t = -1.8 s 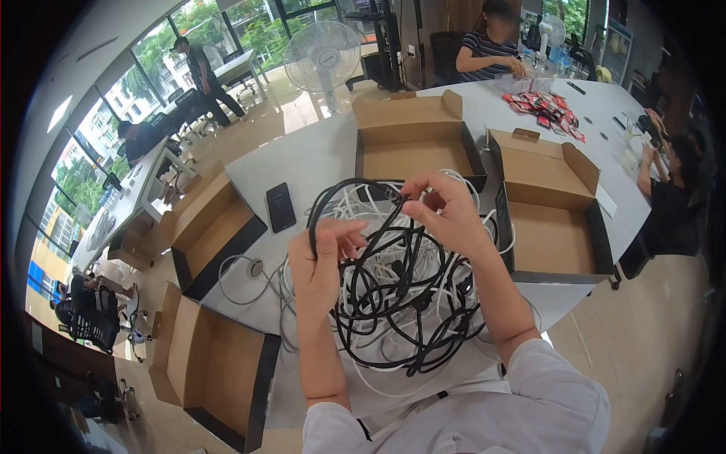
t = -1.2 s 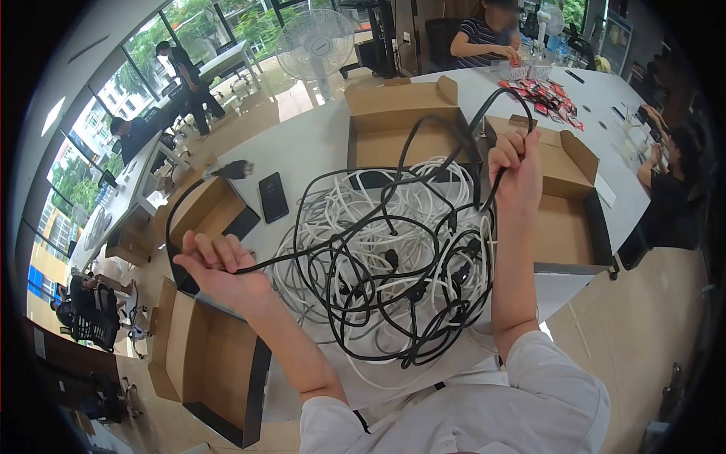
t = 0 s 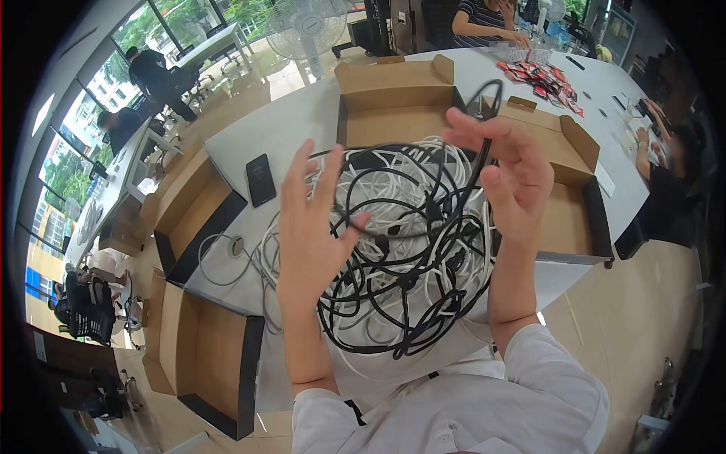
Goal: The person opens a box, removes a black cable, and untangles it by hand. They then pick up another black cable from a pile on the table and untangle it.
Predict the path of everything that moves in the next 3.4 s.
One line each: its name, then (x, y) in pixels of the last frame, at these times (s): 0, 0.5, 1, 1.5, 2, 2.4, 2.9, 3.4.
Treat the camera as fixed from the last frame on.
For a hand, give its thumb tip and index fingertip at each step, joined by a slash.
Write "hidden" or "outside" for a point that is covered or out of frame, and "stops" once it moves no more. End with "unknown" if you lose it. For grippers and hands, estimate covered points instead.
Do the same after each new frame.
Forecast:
black power cable: (459, 199) (419, 205) (418, 195) stops
left hand: (356, 210)/(338, 152) (335, 250)/(316, 248) outside unknown
right hand: (471, 173)/(480, 123) (465, 143)/(465, 116) (482, 213)/(492, 172) unknown

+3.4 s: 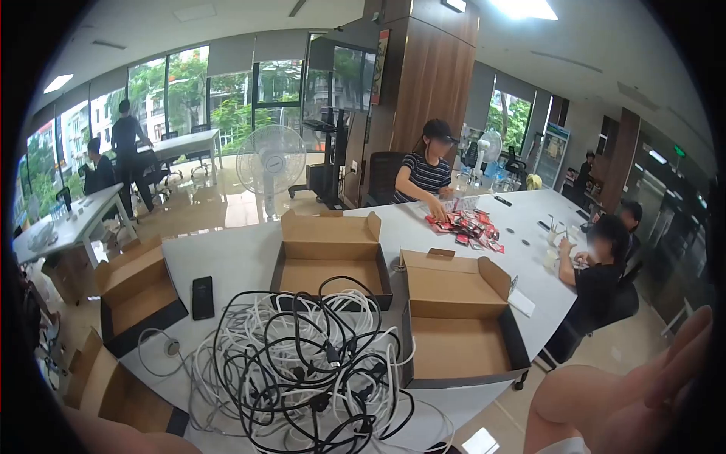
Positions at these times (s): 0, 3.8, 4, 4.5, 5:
black power cable: (331, 329) (331, 329) (331, 329) (329, 344) (322, 317)

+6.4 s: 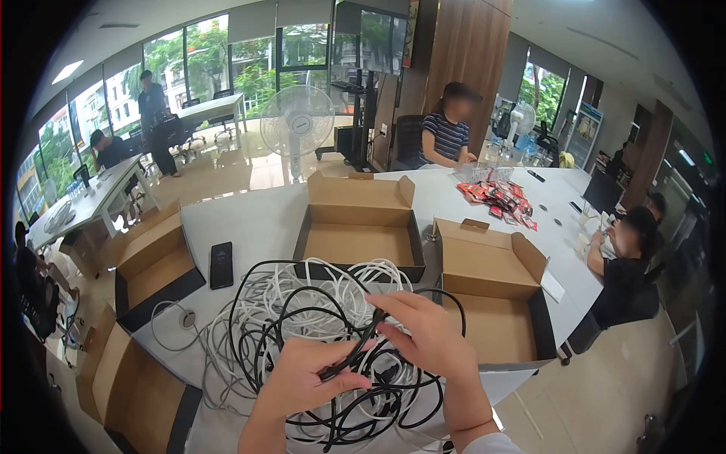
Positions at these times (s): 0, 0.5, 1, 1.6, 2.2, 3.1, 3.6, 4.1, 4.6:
black power cable: (369, 329) (457, 302) (372, 325) (372, 333) (425, 298) (403, 314) (392, 320) (411, 326) (346, 306)
left hand: (371, 382)/(366, 343) (341, 332)/(327, 291) (302, 303)/(306, 291) (296, 328)/(292, 316) (345, 345)/(332, 306) (320, 324)/(317, 305) (352, 359)/(346, 298) (361, 359)/(364, 355) (277, 294)/(279, 289)
right hand: (385, 332)/(376, 301) (540, 293)/(524, 276) (420, 331)/(402, 306) (426, 325)/(427, 279) (551, 280)/(539, 267) (513, 282)/(498, 268) (430, 310)/(422, 287) (497, 284)/(495, 264) (402, 329)/(397, 291)

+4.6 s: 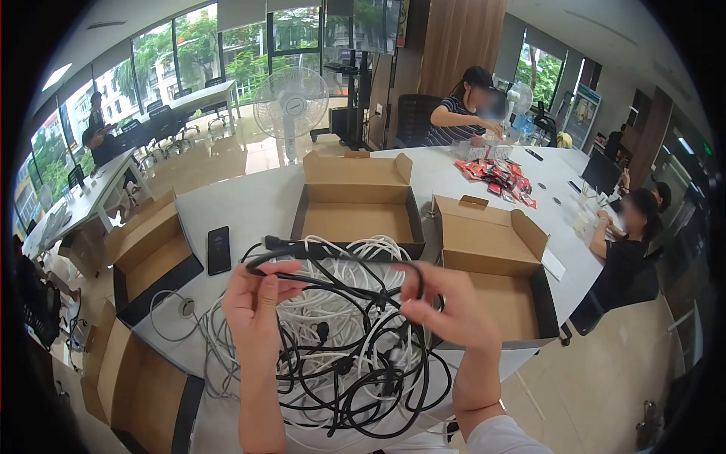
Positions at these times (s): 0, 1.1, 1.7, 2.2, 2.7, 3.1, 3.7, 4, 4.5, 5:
black power cable: (346, 284) (335, 284) (321, 303) (308, 336) (370, 311) (424, 295) (341, 355) (346, 346) (399, 335) (364, 334)
left hand: (273, 273)/(276, 267) (257, 268)/(268, 271) (198, 267)/(202, 253) (167, 287)/(167, 259) (329, 339)/(350, 303) (371, 385)/(383, 381) (352, 353)/(380, 338) (344, 334)/(374, 316) (341, 330)/(352, 322) (329, 308)/(354, 317)
right hand: (404, 305)/(398, 265) (399, 280)/(407, 271) (474, 230)/(468, 250) (418, 279)/(422, 266) (403, 302)/(395, 292) (499, 246)/(479, 238) (376, 331)/(356, 308) (375, 345)/(355, 297) (430, 300)/(407, 271) (398, 308)/(374, 284)

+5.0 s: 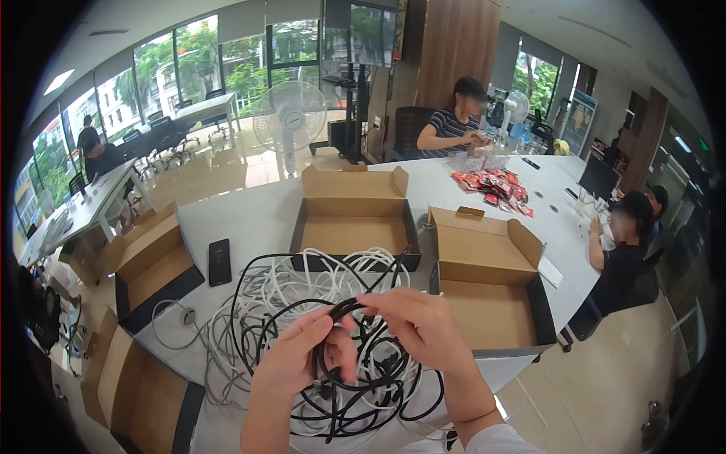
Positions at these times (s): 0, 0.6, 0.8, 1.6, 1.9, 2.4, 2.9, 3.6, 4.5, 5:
black power cable: (357, 340) (317, 300) (335, 298) (376, 292) (366, 288) (357, 296) (358, 304) (357, 314) (361, 310) (371, 308)
left hand: (323, 317)/(348, 325) (253, 288)/(266, 320) (281, 297)/(298, 325) (312, 289)/(335, 278) (310, 298)/(334, 280) (307, 295)/(319, 322) (317, 308)/(321, 330) (293, 285)/(304, 314) (302, 290)/(316, 316) (321, 291)/(328, 335)
right hand: (390, 316)/(366, 294) (377, 293)/(353, 295) (387, 282)/(363, 292) (439, 255)/(431, 293) (414, 266)/(411, 305) (392, 286)/(384, 265) (421, 266)/(420, 263) (413, 284)/(391, 269) (381, 297)/(376, 282) (406, 264)/(392, 281)

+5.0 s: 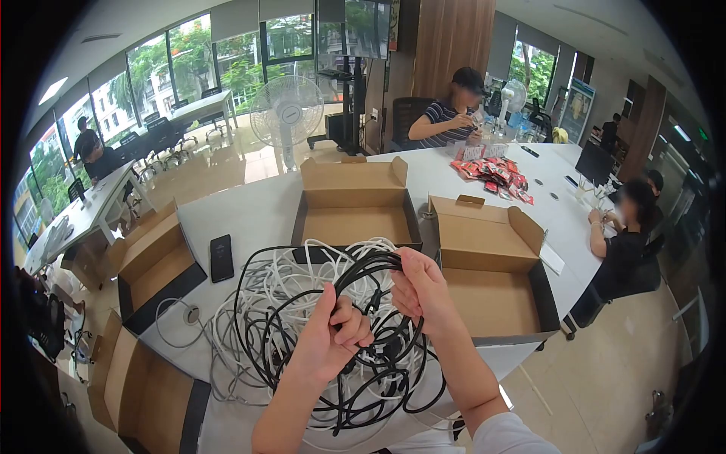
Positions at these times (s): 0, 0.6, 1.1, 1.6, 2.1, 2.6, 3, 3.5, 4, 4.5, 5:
black power cable: (374, 295) (371, 305) (351, 291) (357, 289) (356, 288) (364, 297) (360, 296) (353, 297) (390, 287) (423, 257) (434, 268)
left hand: (323, 280)/(331, 325) (332, 297)/(361, 317) (286, 278)/(301, 310) (288, 281)/(314, 312) (292, 278)/(316, 288) (299, 295)/(315, 321) (290, 283)/(306, 309) (287, 284)/(302, 313) (328, 293)/(355, 298) (378, 329)/(364, 285) (343, 309)/(342, 301)
right hand: (408, 250)/(394, 268) (394, 261)/(387, 286) (373, 290)/(362, 280) (403, 251)/(388, 279) (390, 257)/(364, 249) (405, 254)/(403, 289) (401, 263)/(387, 281) (391, 262)/(393, 304) (425, 244)/(427, 280) (477, 229)/(472, 265) (500, 233)/(487, 272)

